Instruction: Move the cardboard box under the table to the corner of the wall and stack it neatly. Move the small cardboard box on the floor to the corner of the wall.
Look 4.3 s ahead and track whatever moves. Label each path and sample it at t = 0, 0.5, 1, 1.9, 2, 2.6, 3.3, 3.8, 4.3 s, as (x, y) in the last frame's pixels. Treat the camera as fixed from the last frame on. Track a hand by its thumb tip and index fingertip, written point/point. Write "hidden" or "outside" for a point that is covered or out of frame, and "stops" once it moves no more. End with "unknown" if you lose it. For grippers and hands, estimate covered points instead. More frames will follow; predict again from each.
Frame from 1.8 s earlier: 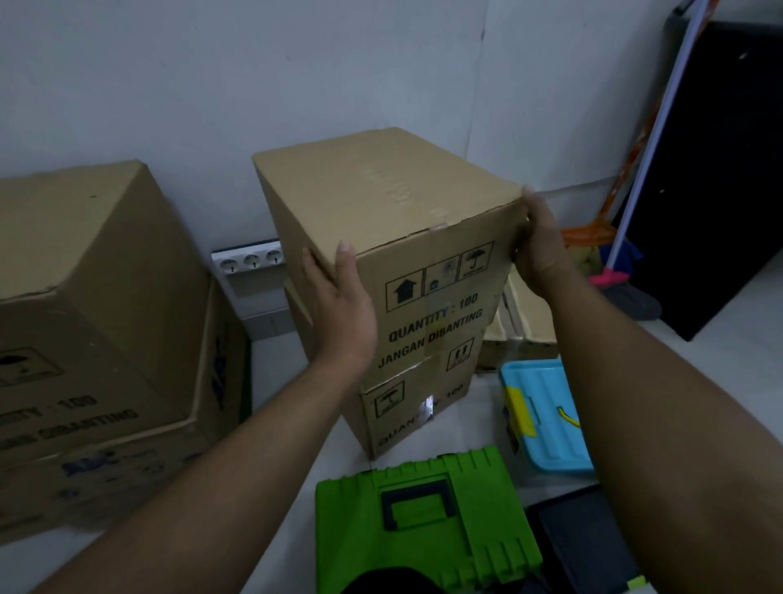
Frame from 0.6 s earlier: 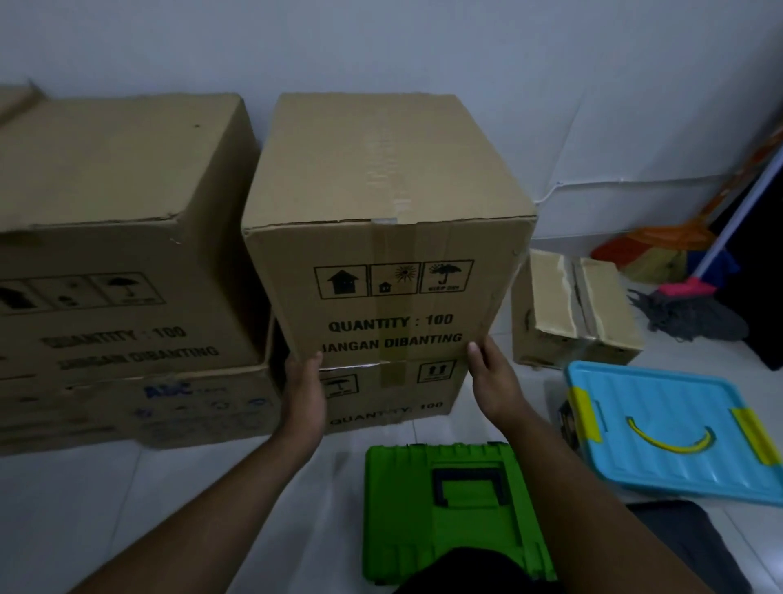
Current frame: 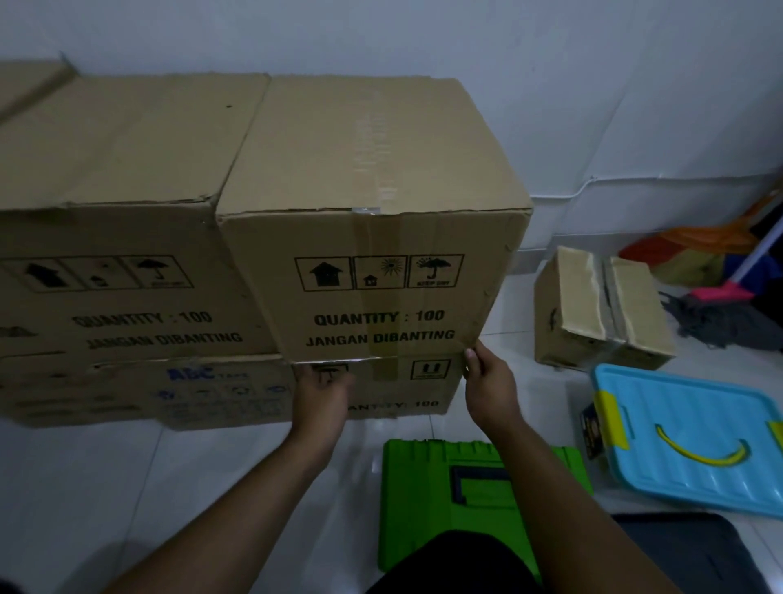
large cardboard box printed JANGAN DIBANTING: (377, 220) (375, 216) (375, 199) stops
large cardboard box printed QUANTITY 100: (391, 387) (383, 383) (393, 383) (377, 377) stops
left hand: (354, 377)/(330, 350) (349, 346)/(343, 350) (332, 368)/(321, 385) unknown
right hand: (470, 350)/(458, 336) (467, 345)/(458, 334) (449, 365)/(477, 350) unknown

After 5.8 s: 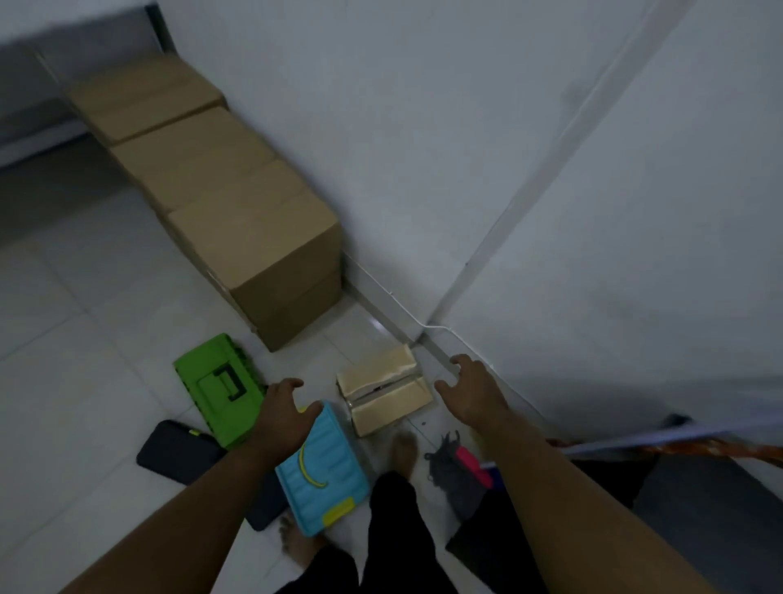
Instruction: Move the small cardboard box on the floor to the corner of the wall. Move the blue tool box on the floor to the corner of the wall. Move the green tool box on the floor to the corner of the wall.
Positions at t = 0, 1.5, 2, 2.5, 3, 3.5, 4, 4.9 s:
small taped cardboard box: (384, 389) (341, 333) (343, 321) (311, 356) stops
blue-lidded tool box with yellow handle: (321, 472) (321, 472) (321, 472) (321, 472) (322, 461) (311, 437) (351, 345) (352, 313)
left hand: (322, 402)/(302, 385) (327, 344)/(320, 348) (334, 343)/(331, 347) (291, 419)/(275, 425) (290, 472)/(287, 469) (266, 443)/(260, 437) (298, 345)/(294, 337) (304, 331)/(286, 324)
right hand: (433, 382)/(450, 362) (363, 330)/(375, 313) (364, 325)/(383, 315) (340, 386)/(351, 371) (348, 436)/(345, 429) (333, 402)/(337, 392) (366, 346)/(368, 340) (360, 330)/(368, 331)

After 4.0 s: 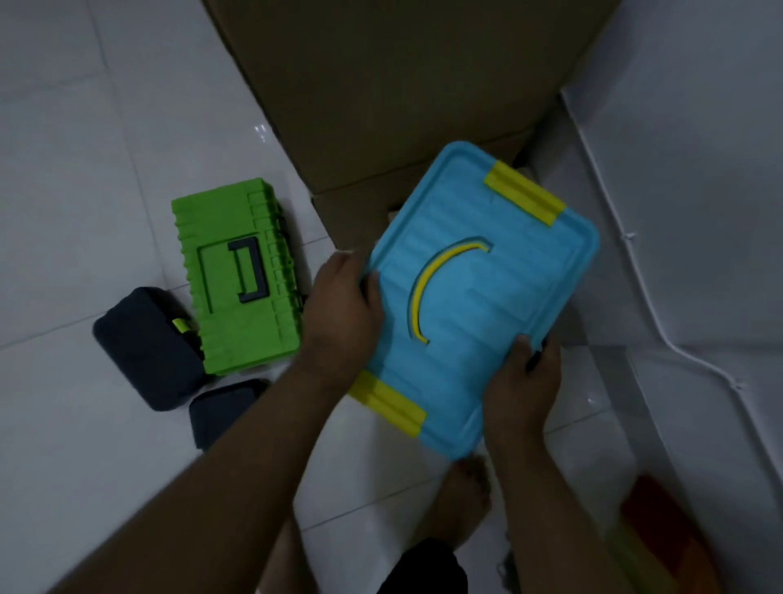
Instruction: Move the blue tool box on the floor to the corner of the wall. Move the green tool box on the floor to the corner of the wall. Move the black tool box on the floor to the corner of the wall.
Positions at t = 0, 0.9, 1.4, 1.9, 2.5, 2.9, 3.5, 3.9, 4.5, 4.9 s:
blue-lidded tool box with yellow handle: (471, 300) (490, 238) (524, 234) stops
green tool box with black handle: (239, 276) (239, 276) (239, 276) (245, 275) (219, 296) (236, 353) (506, 288) (527, 254) (513, 215) (539, 205)
left hand: (371, 272)/(370, 249) (397, 243)/(363, 209) (200, 362)/(169, 349) (218, 327)/(198, 303) (161, 390)/(118, 342) (75, 516)/(33, 429) (349, 370)/(345, 253) (459, 200)/(496, 128) (400, 214)/(351, 150) (374, 250)/(351, 214)
right hand: (525, 341)/(531, 325) (517, 293)/(530, 299) (293, 353)/(308, 347) (242, 318)/(285, 272) (198, 376)/(251, 299) (170, 500)/(243, 388) (414, 427)/(530, 367) (464, 275)/(535, 293) (442, 265)/(518, 267) (451, 294)/(527, 284)

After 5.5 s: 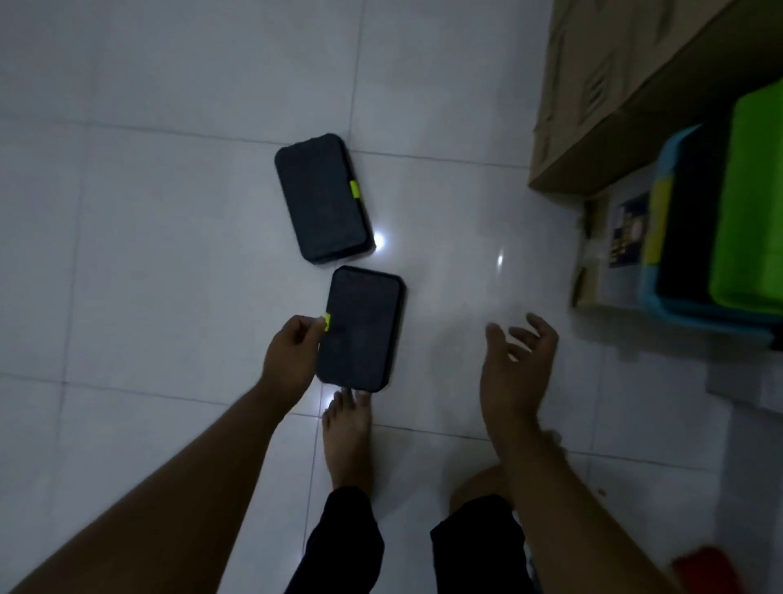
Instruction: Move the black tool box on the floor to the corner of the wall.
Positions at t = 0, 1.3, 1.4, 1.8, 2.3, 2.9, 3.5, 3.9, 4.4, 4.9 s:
black tool case with lime latch: (362, 328) (521, 255) (581, 244) outside outside outside hidden hidden hidden outside
black tool case with lime latch: (323, 198) (323, 198) (323, 198) (323, 198) (323, 198) (323, 198) (323, 198) (325, 200) (334, 206) (378, 135)
left hand: (321, 319)/(324, 337) (508, 162)/(461, 143) (634, 87)/(555, 66) outside outside outside (314, 202)/(297, 200) (306, 200)/(284, 200) (307, 205)/(299, 188) (319, 120)/(310, 61)
right hand: (493, 324)/(527, 317) (641, 222)/(667, 134) outside outside outside outside (426, 189)/(443, 155) (345, 193)/(379, 176) (349, 218)/(363, 200) (428, 148)/(449, 139)

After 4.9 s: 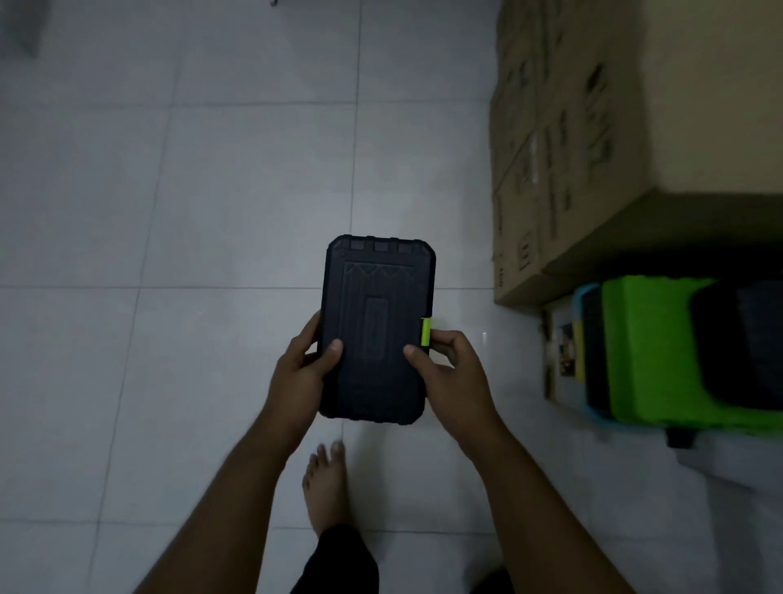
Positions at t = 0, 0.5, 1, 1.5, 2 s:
black tool case with lime latch: (376, 328) outside outside outside outside
left hand: (342, 341)/(334, 305) outside outside outside outside
right hand: (409, 350)/(421, 336) outside outside outside outside

